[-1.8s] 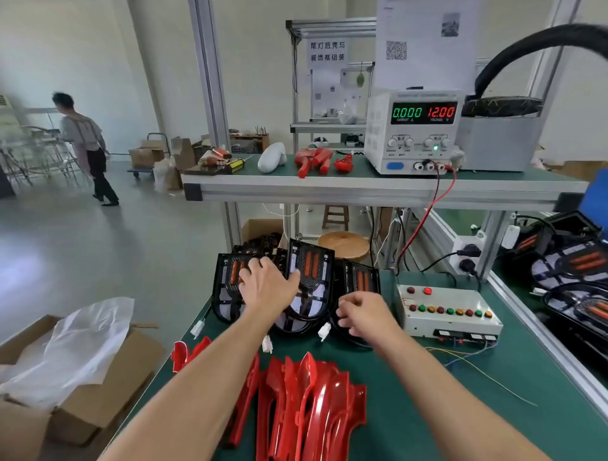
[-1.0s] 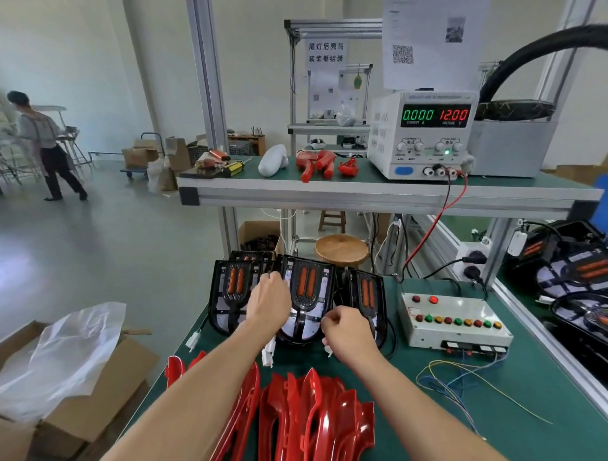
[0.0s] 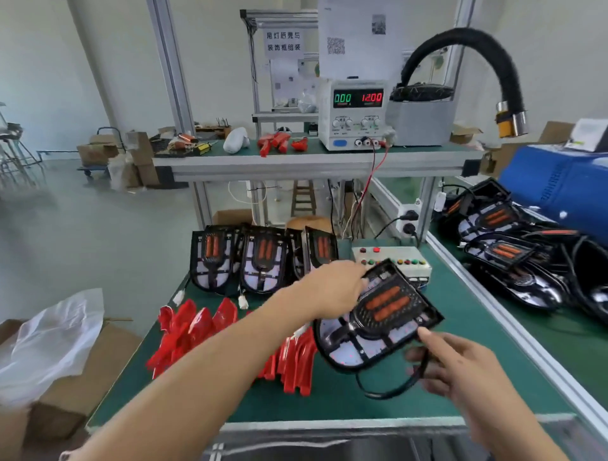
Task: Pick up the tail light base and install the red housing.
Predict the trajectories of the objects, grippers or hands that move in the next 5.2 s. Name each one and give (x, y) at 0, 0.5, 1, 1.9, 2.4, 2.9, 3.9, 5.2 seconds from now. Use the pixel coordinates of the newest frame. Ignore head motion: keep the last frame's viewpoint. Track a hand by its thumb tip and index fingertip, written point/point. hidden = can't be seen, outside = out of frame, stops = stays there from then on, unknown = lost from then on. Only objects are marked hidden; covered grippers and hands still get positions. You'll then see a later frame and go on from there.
black tail light base with cable: (376, 317) (389, 365) (375, 354) (368, 350) (367, 349) (370, 352) (376, 356) (366, 349)
red curved housing piece: hidden hidden hidden (288, 338) (305, 317) (339, 283) (362, 328) (356, 318)
left hand: (364, 278)/(354, 284) (386, 332)/(376, 335) (341, 297)/(343, 301) (320, 331)/(302, 331) (307, 299)/(302, 313) (327, 279)/(334, 290) (332, 340)/(323, 345) (340, 304)/(344, 314)
right hand: (417, 336)/(413, 348) (416, 390)/(422, 421) (401, 380)/(396, 406) (390, 366)/(410, 398) (372, 358)/(382, 382) (351, 317)/(358, 320) (383, 335)/(374, 324) (391, 330)/(378, 316)

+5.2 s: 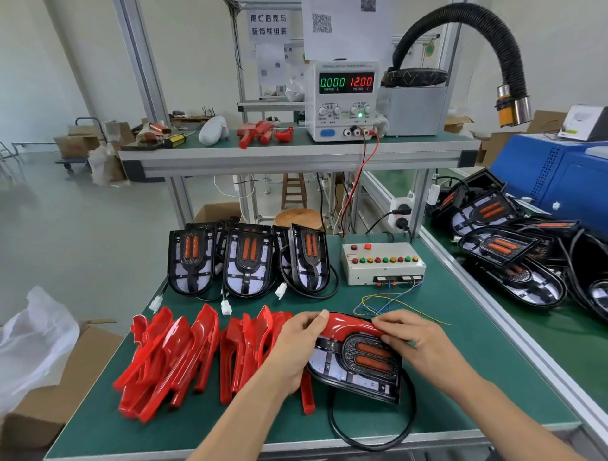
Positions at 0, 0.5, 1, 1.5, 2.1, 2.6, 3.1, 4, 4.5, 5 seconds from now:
red curved housing piece: (346, 325) (343, 328) (344, 329) (346, 329) (349, 331) (346, 333) (346, 332) (349, 332) (357, 327) (360, 322)
left hand: (328, 311)/(333, 321) (325, 308)/(331, 325) (326, 309)/(331, 323) (334, 325)/(331, 322) (331, 327)/(328, 322) (327, 329)/(326, 324) (330, 324)/(327, 322) (322, 319)/(332, 332) (328, 330)/(333, 333) (326, 325)/(336, 334)
right hand: (383, 337)/(370, 323) (381, 336)/(367, 325) (380, 338)/(368, 325) (380, 338)/(373, 325) (386, 326)/(378, 318) (378, 332)/(373, 323) (382, 332)/(372, 321) (384, 331)/(375, 321) (392, 329)/(381, 324) (399, 329)/(388, 325)

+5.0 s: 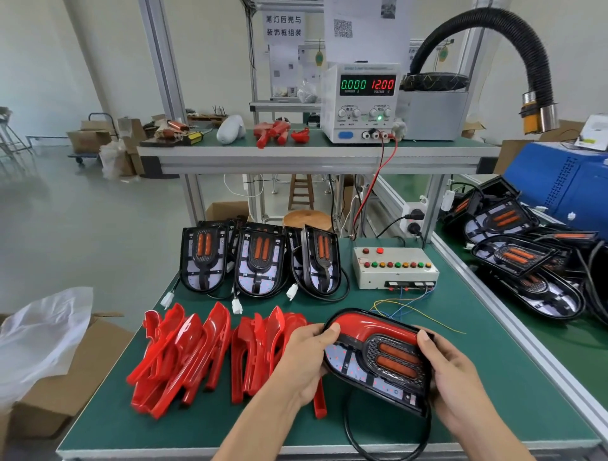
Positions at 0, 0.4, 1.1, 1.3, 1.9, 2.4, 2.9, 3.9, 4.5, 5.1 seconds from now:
black tail light base with cable: (379, 360) (376, 370) (379, 364) (380, 367) (379, 367) (378, 357) (380, 354) (378, 344) (381, 347) (381, 356)
red curved housing piece: (374, 327) (379, 340) (387, 340) (389, 343) (388, 343) (390, 334) (393, 333) (395, 327) (398, 332) (400, 342)
red curved housing piece: (209, 342) (209, 342) (208, 334) (212, 331) (215, 322) (287, 316) (341, 326) (354, 313) (359, 318) (362, 324)
left hand: (340, 328)/(350, 338) (334, 311)/(337, 314) (227, 335)/(215, 334) (220, 325)/(213, 333) (205, 326)/(207, 332) (290, 291)/(292, 306) (343, 327)/(348, 323) (355, 315)/(343, 307) (362, 328)/(342, 295) (364, 344)/(352, 297)
right hand: (415, 336)/(403, 331) (414, 369)/(409, 352) (408, 382)/(406, 370) (412, 388)/(409, 371) (410, 388)/(408, 374) (407, 380)/(406, 369) (406, 371)/(407, 361) (401, 367)/(407, 360) (401, 372)/(407, 362) (405, 332)/(415, 320)

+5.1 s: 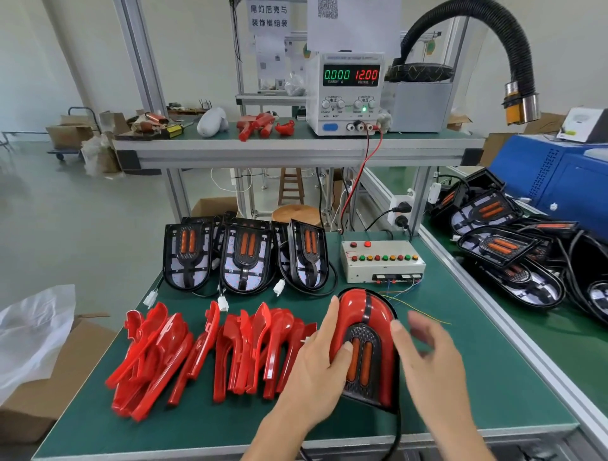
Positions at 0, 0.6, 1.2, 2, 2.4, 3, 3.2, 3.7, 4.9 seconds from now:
black tail light base with cable: (366, 350) (372, 362) (370, 354) (370, 356) (369, 355) (367, 356) (368, 355) (368, 357) (366, 364)
red curved housing piece: (385, 336) (396, 358) (396, 357) (396, 362) (395, 361) (394, 362) (395, 361) (395, 363) (391, 371)
red curved housing piece: (347, 318) (358, 331) (359, 321) (359, 323) (358, 322) (356, 324) (358, 323) (358, 325) (358, 332)
left hand: (349, 339)/(337, 291) (363, 352)/(340, 297) (341, 333)/(347, 344) (335, 330)/(353, 340) (333, 329)/(340, 338) (332, 330)/(338, 338) (342, 331)/(341, 334) stops
right hand: (390, 326)/(400, 313) (360, 300)/(358, 308) (366, 292)/(369, 301) (370, 301)/(371, 310) (369, 299)/(373, 308) (366, 300)/(374, 307) (370, 299)/(370, 307) (372, 302)/(371, 308) (371, 313)/(371, 315)

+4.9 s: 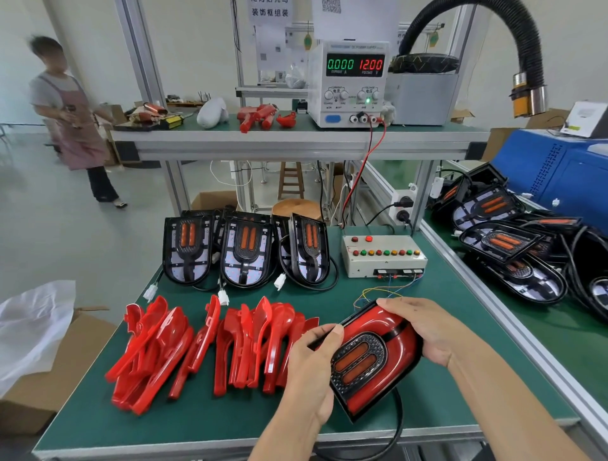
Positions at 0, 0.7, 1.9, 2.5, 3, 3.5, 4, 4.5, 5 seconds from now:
left hand: (344, 330)/(341, 330) (345, 331)/(340, 329) (345, 336)/(341, 332) (340, 333)/(339, 334) (337, 334)/(339, 335) (338, 333)/(338, 336) (335, 331)/(338, 335) (337, 319)/(339, 329) (341, 314)/(340, 327)
right hand: (374, 307)/(373, 309) (370, 307)/(374, 312) (367, 318)/(372, 320) (368, 314)/(368, 323) (374, 321)/(369, 322) (373, 320)/(370, 327) (380, 315)/(373, 322) (379, 305)/(372, 314) (373, 307)/(370, 313)

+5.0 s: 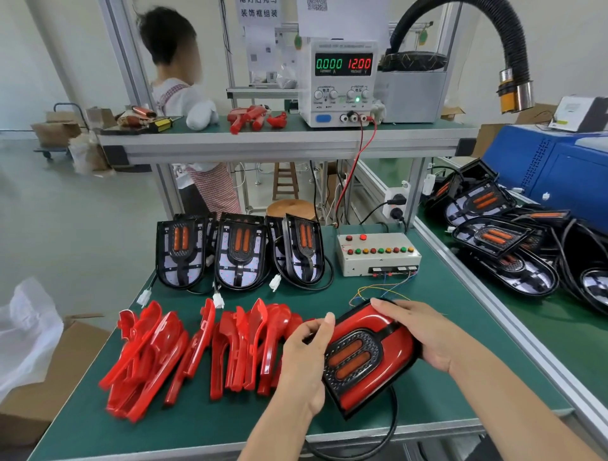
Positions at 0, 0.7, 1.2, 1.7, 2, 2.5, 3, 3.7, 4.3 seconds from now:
black tail light base with cable: (366, 355) (361, 338) (360, 342) (361, 345) (361, 345) (360, 346) stops
red curved housing piece: (392, 362) (383, 359) (377, 366) (378, 371) (378, 371) (377, 371) (375, 373) (382, 367) (382, 370)
red curved housing piece: (355, 322) (359, 308) (354, 312) (355, 315) (355, 314) (354, 315) (353, 319) (359, 317) (360, 318)
left hand: (336, 314)/(336, 326) (332, 311)/(322, 293) (334, 310)/(332, 304) (333, 312)/(335, 306) (336, 313)/(334, 306) (331, 311)/(335, 305) (332, 311)/(333, 310) (325, 310)/(327, 308) (321, 311)/(326, 308)
right hand: (367, 306)/(365, 312) (384, 296)/(377, 308) (375, 320)/(375, 305) (376, 325)/(377, 314) (376, 321)/(376, 313) (374, 324)/(375, 312) (374, 327)/(373, 312) (385, 308)/(377, 298) (382, 311)/(373, 316)

